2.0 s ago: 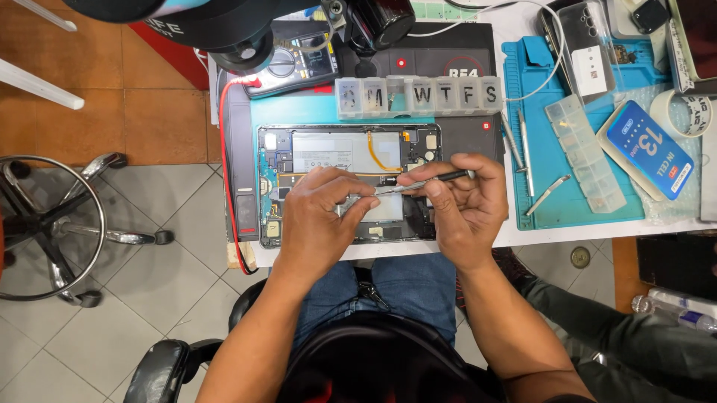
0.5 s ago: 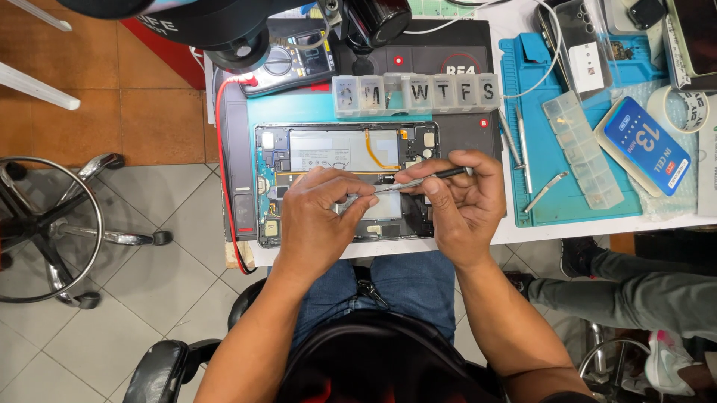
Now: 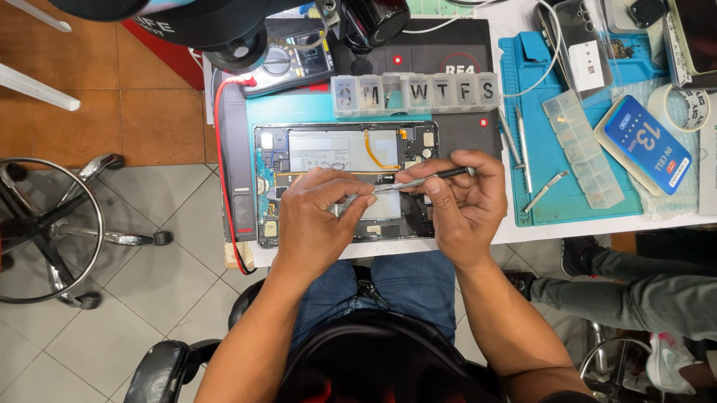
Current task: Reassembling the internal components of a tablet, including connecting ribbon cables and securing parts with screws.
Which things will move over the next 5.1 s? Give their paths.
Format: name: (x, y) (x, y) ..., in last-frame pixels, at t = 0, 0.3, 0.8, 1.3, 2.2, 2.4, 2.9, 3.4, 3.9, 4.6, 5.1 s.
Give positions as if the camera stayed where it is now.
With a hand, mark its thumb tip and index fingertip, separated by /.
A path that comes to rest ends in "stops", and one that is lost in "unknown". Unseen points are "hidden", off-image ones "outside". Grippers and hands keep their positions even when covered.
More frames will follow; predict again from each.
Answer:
black and silver precision screwdriver: (423, 180) (422, 181) (423, 180) (425, 180) (541, 189) (539, 187) (538, 197) (560, 200) (555, 194) (535, 199) (511, 201)
left hand: (369, 194)/(375, 189) (369, 194)/(375, 188) (369, 194)/(376, 191) (368, 195)/(375, 191) (378, 197)/(382, 198) (378, 196)/(381, 197) (378, 199)/(379, 200) (376, 203)/(378, 210) stops
right hand: (434, 181)/(459, 157) (433, 182)/(458, 159) (433, 180)/(459, 157) (435, 181)/(462, 156) (549, 192)/(596, 176) (545, 191)/(594, 175) (545, 201)/(603, 189) (567, 206)/(630, 190) (569, 201)/(624, 186) (543, 200)/(600, 192) (519, 203)/(566, 189)

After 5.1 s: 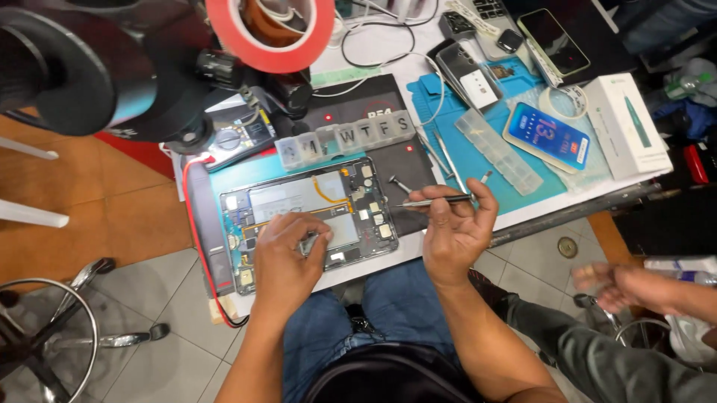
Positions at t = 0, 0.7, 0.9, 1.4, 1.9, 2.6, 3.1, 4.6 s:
black and silver precision screwdriver: (436, 201) (429, 175) (394, 169) (385, 158) (386, 149) (397, 156) (369, 148) (321, 147)
right hand: (442, 202)/(473, 181) (438, 174)/(466, 152) (401, 167)/(420, 143) (388, 158)/(401, 131) (388, 150)/(399, 124) (402, 152)/(419, 125) (373, 147)/(383, 120) (322, 147)/(309, 130)

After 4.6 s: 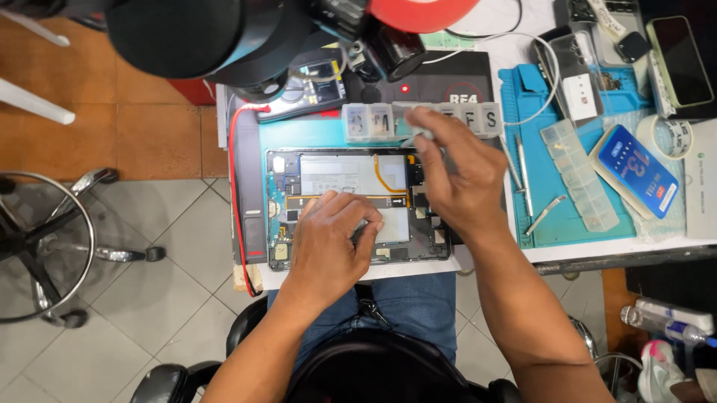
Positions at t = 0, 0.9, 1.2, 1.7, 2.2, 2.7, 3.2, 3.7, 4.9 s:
black and silver precision screwdriver: (418, 135) (425, 131) (428, 129) (417, 128) (438, 216) (480, 220) (440, 250) (447, 258) (453, 252)
left hand: (376, 221)/(378, 226) (376, 220)/(380, 225) (377, 220)/(381, 224) (376, 219)/(380, 222) (373, 218)/(376, 217) (383, 220)/(385, 224) (404, 247)/(407, 255) (425, 264)/(416, 273) (421, 255)/(425, 267)
right hand: (419, 134)/(411, 111) (405, 125)/(417, 98) (414, 122)/(426, 99) (404, 126)/(410, 105) (456, 222)/(483, 190) (481, 226)/(499, 189) (407, 249)/(406, 242) (420, 258)/(413, 261) (426, 254)/(422, 254)

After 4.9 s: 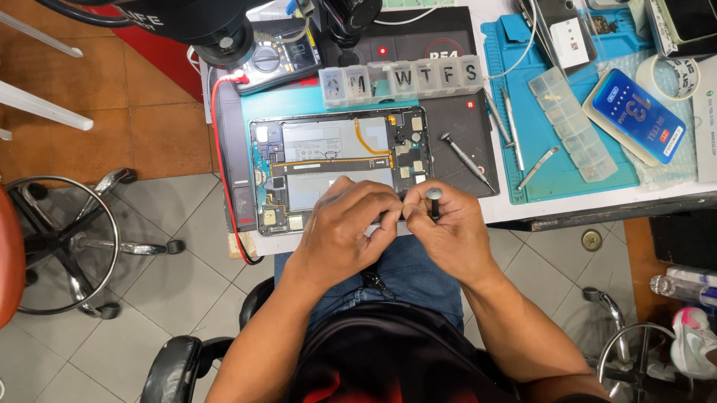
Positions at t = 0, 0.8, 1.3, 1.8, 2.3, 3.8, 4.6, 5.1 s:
black and silver precision screwdriver: (435, 205) (442, 205) (486, 203) (521, 195) (458, 216) (331, 89) (315, 89) (321, 88)
left hand: (394, 203)/(399, 214) (408, 211)/(408, 218) (398, 212)/(398, 215) (384, 204)/(390, 206) (388, 208)/(390, 209) (291, 216)/(247, 189) (308, 209)/(252, 181) (311, 207)/(253, 179)
right hand: (409, 209)/(404, 209) (415, 215)/(418, 223) (468, 199)/(465, 214) (500, 196)/(499, 181) (468, 222)/(517, 210) (334, 87)/(327, 61) (317, 90)/(294, 70) (305, 96)/(311, 74)

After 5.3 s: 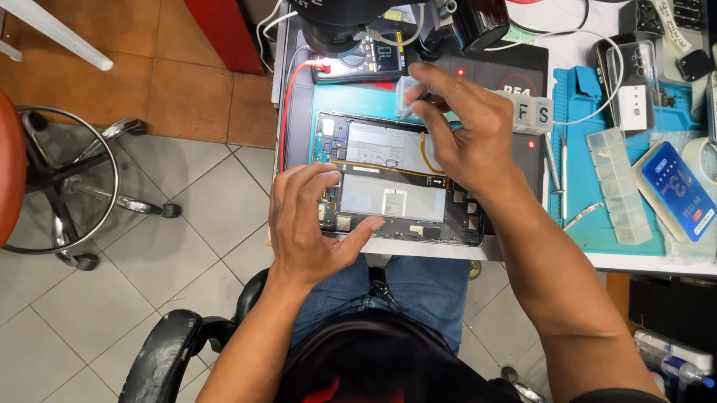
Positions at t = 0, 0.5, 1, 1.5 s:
black and silver precision screwdriver: (418, 100) (421, 99) (424, 102) (673, 214)
left hand: (384, 215)/(337, 177) (385, 215)/(338, 177) (383, 211)/(342, 176) (395, 166)/(368, 134)
right hand: (418, 97)/(413, 71) (395, 102)/(413, 77) (415, 105)/(428, 74) (681, 209)/outside

